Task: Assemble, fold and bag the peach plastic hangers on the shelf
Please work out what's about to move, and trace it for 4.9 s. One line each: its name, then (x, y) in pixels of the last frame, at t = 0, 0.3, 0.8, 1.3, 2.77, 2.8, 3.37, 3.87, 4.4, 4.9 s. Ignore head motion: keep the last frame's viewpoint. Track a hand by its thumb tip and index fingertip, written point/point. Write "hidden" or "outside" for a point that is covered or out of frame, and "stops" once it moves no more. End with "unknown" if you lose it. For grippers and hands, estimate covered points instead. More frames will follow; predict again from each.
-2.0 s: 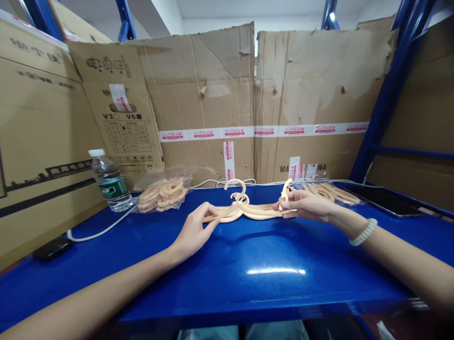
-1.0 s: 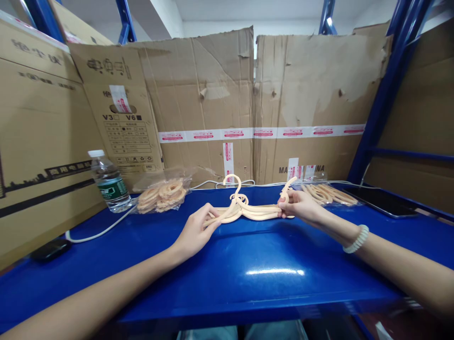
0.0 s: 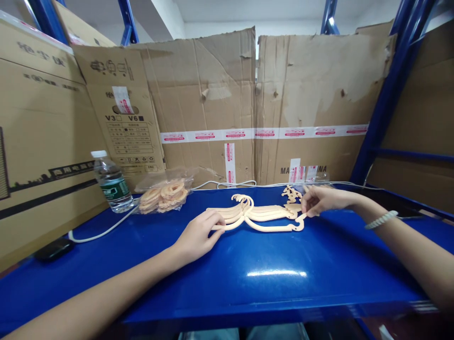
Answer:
peach plastic hanger: (245, 217) (245, 219) (246, 219) (245, 219) (245, 220) (245, 220) (245, 220) (245, 220) (244, 219) (252, 209)
peach plastic hanger: (245, 213) (245, 213) (245, 213) (245, 213) (245, 213) (245, 213) (245, 213) (245, 213) (245, 213) (251, 205)
peach plastic hanger: hidden (245, 210) (245, 210) (245, 210) (245, 210) (245, 210) (245, 210) (245, 210) (245, 210) (251, 202)
left hand: (222, 228)/(224, 229) (221, 231)/(224, 234) (219, 231)/(223, 235) (220, 228)/(222, 233) (228, 235)/(235, 220) (228, 235)/(235, 220) (227, 235)/(234, 222) (227, 235)/(233, 223) (227, 228)/(226, 211) (235, 217)/(234, 204)
right hand: (308, 218)/(306, 215) (307, 218)/(307, 215) (306, 217)/(307, 216) (304, 216)/(305, 215) (297, 196)/(280, 194) (296, 197)/(280, 193) (300, 193)/(286, 190) (285, 193)/(279, 194) (260, 226)/(255, 209) (265, 215)/(262, 202)

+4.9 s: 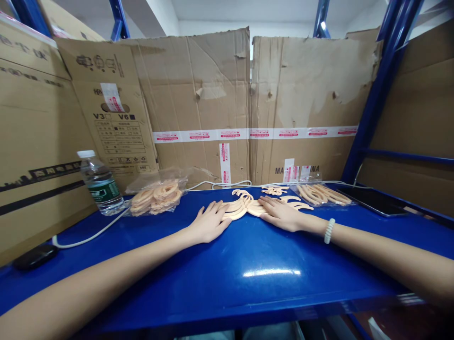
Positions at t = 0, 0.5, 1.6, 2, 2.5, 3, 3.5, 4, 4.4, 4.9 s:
peach plastic hanger: (247, 210) (247, 209) (247, 209) (246, 211) (244, 206) (251, 204) (257, 205) (258, 204) (258, 205) (250, 201)
peach hanger end piece: hidden hidden (229, 219) (209, 211) (206, 208) (196, 208) (199, 207) (202, 208) (200, 210) (191, 206)
left hand: (230, 218)/(229, 205) (228, 234)/(236, 217) (233, 230)/(234, 215) (223, 219)/(208, 219) (217, 213)/(205, 207) (215, 212)/(209, 209) (215, 208)/(210, 212) (217, 213)/(210, 215) (216, 216)/(208, 217) (211, 208)/(204, 211)
right hand: (260, 215)/(257, 202) (277, 197)/(273, 198) (246, 238)/(233, 222) (259, 210)/(255, 208) (254, 210)/(255, 206) (258, 212)/(262, 211) (261, 215)/(264, 211) (264, 211)/(266, 209) (262, 212)/(263, 210) (257, 211)/(262, 211)

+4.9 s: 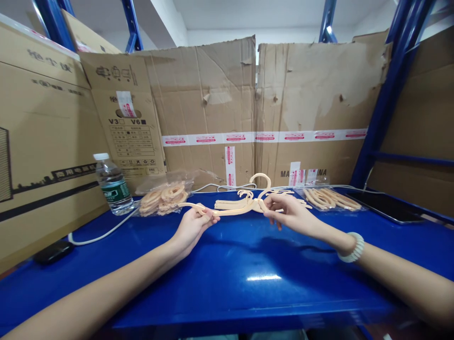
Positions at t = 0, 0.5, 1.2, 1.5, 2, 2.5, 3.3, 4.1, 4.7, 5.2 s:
peach plastic hanger: (255, 204) (259, 208) (257, 223) (252, 217) stops
peach hanger end piece: (197, 208) (206, 224) (197, 233) (197, 229) (196, 223) stops
peach hanger end piece: hidden hidden hidden hidden hidden hidden hidden hidden (236, 214) (218, 197)
left hand: (217, 210)/(210, 212) (244, 271)/(255, 261) (242, 263)/(250, 242) (241, 256)/(245, 238) (240, 255)/(243, 236) (240, 256)/(245, 238) (241, 257)/(249, 244) (240, 256)/(248, 244) (233, 220)/(235, 218) (225, 216)/(220, 215)
right hand: (262, 214)/(268, 214) (267, 217)/(266, 216) (272, 231)/(271, 227) (267, 222)/(269, 220) (271, 209)/(275, 215) (286, 195)/(284, 198) (290, 197)/(282, 194) (297, 192)/(284, 192) (267, 213)/(248, 208) (272, 207)/(268, 206)

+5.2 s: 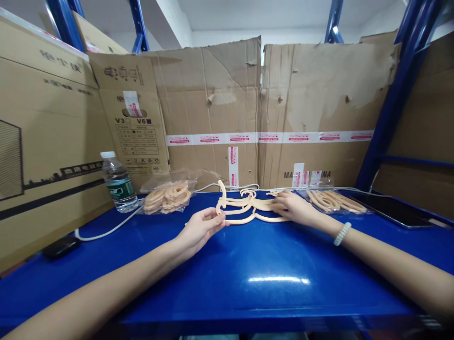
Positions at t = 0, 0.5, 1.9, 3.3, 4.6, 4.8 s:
peach plastic hanger: (252, 204) (253, 201) (256, 203) (251, 222) (254, 219) (255, 219)
peach hanger end piece: (222, 196) (199, 197) (203, 200) (196, 230) (188, 226) (189, 226)
left hand: (229, 215)/(223, 214) (214, 204)/(210, 204) (216, 210)/(211, 211) (240, 258)/(244, 255) (223, 225)/(228, 225) (223, 225)/(228, 225)
right hand: (275, 207)/(270, 206) (277, 202)/(277, 200) (275, 207)/(273, 208) (278, 230)/(278, 230) (281, 223)/(281, 220) (285, 223)/(280, 219)

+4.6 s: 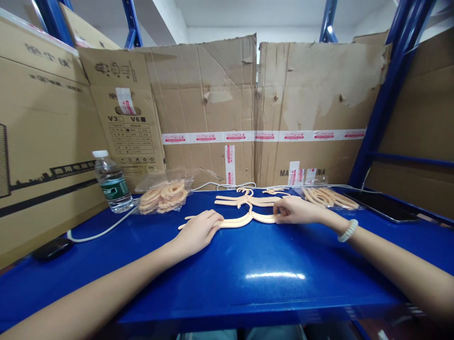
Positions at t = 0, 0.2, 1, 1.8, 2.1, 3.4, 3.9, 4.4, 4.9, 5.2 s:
peach hanger end piece: (184, 226) (185, 226) hidden hidden (194, 220) stops
peach hanger end piece: hidden hidden hidden hidden hidden hidden hidden (268, 171) (221, 214) (212, 206)
left hand: (220, 224)/(225, 224) (219, 224)/(225, 224) (216, 223)/(222, 217) (214, 223)/(221, 217) (231, 244)/(242, 240) (229, 253)/(243, 257) (232, 252)/(244, 256) (237, 248)/(246, 244) (236, 223)/(230, 228) (228, 214)/(220, 218)
right hand: (277, 221)/(277, 218) (281, 221)/(277, 217) (309, 221)/(288, 207) (312, 223)/(296, 213) (299, 199)/(292, 198) (278, 187)/(265, 188) (264, 192)/(263, 193) (267, 174)/(264, 174) (242, 236)/(236, 230) (262, 201)/(257, 199)

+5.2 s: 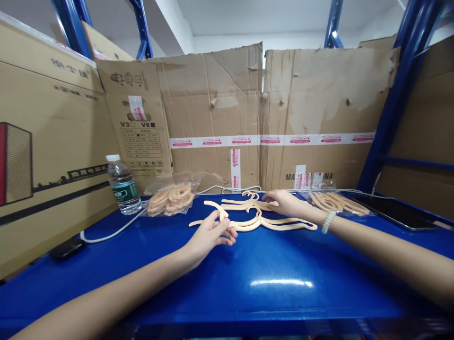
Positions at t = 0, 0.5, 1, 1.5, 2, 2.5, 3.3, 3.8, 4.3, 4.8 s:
peach plastic hanger: (254, 204) (257, 186) (274, 199) (272, 206) (267, 213) (263, 205) (260, 219) (261, 225) (261, 224) (257, 221)
peach hanger end piece: (219, 210) (202, 205) (208, 206) (211, 208) (208, 210) (202, 209) (200, 236) (201, 232) (199, 232) (199, 224)
left hand: (235, 218)/(227, 222) (224, 206)/(215, 210) (226, 213)/(218, 213) (223, 218)/(218, 216) (224, 222)/(214, 219) (219, 215)/(213, 216) (247, 269)/(260, 268) (247, 266)/(256, 252) (240, 255)/(244, 228) (238, 248)/(239, 223)
right hand: (269, 205)/(263, 203) (271, 195)/(272, 195) (283, 209)/(282, 208) (284, 212)/(281, 212) (282, 218)/(278, 219) (278, 218)/(274, 218) (280, 229)/(278, 230) (285, 232)/(278, 227) (282, 227)/(273, 223) (277, 225)/(268, 221)

